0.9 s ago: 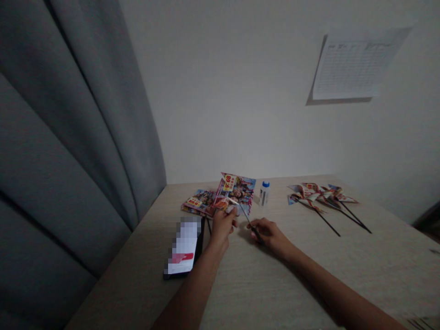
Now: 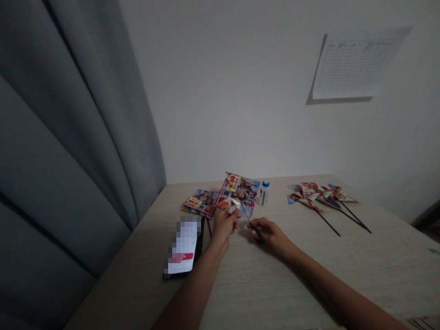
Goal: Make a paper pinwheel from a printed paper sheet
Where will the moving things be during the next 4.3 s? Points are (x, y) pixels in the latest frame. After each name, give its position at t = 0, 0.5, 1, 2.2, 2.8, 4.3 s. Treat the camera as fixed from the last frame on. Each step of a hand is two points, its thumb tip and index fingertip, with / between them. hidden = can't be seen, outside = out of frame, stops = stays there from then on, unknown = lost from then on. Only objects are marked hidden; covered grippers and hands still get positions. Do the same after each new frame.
black-handled scissors: (252, 224) (252, 223) (252, 223) (253, 223) (253, 223) (267, 209)
right hand: (250, 232)/(249, 229) (251, 231)/(248, 228) (251, 230)/(249, 228) (252, 230)/(251, 229) (252, 230)/(251, 229) (268, 216)/(265, 205)

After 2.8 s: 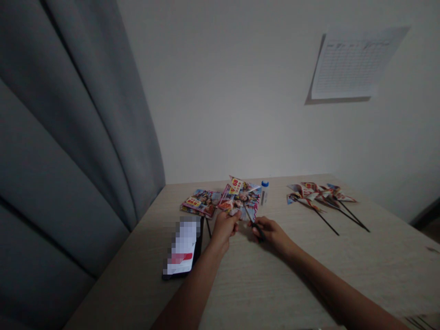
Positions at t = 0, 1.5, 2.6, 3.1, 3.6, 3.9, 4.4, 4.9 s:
colorful printed paper square: (241, 198) (241, 200) (246, 207) (247, 202) (244, 205) (242, 205) (242, 208) (233, 198)
black-handled scissors: (253, 223) (266, 209) (267, 209) (269, 209) (265, 209) (263, 210) (261, 212) (259, 214)
left hand: (244, 211)/(239, 215) (240, 212)/(232, 215) (236, 208)/(233, 214) (240, 213)/(236, 214) (247, 214)/(242, 215) (246, 213)/(240, 214) (252, 219)/(248, 219) (243, 213)/(239, 212)
right hand: (252, 230)/(251, 229) (267, 216)/(265, 205) (269, 218)/(267, 208) (263, 214)/(266, 207) (260, 215)/(263, 207) (261, 218)/(261, 208) (261, 222)/(259, 211) (257, 221)/(255, 213)

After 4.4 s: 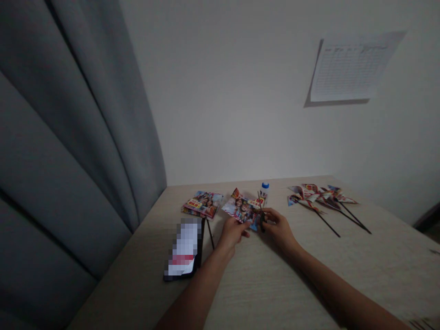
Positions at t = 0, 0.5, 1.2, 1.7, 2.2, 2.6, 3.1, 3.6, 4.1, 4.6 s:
colorful printed paper square: (243, 210) (235, 200) (225, 198) (223, 198) (224, 197) stops
black-handled scissors: (262, 214) (260, 216) (256, 224) (253, 227) stops
left hand: (253, 221)/(250, 221) (244, 215)/(240, 214) (237, 209)/(231, 212) (236, 208)/(230, 212) (238, 207)/(230, 212) (238, 207)/(231, 212) (238, 207)/(230, 213) (238, 207)/(231, 213) (238, 207)/(231, 214) (240, 208)/(233, 215)
right hand: (262, 223)/(260, 212) (258, 222)/(256, 215) (256, 233)/(255, 232) stops

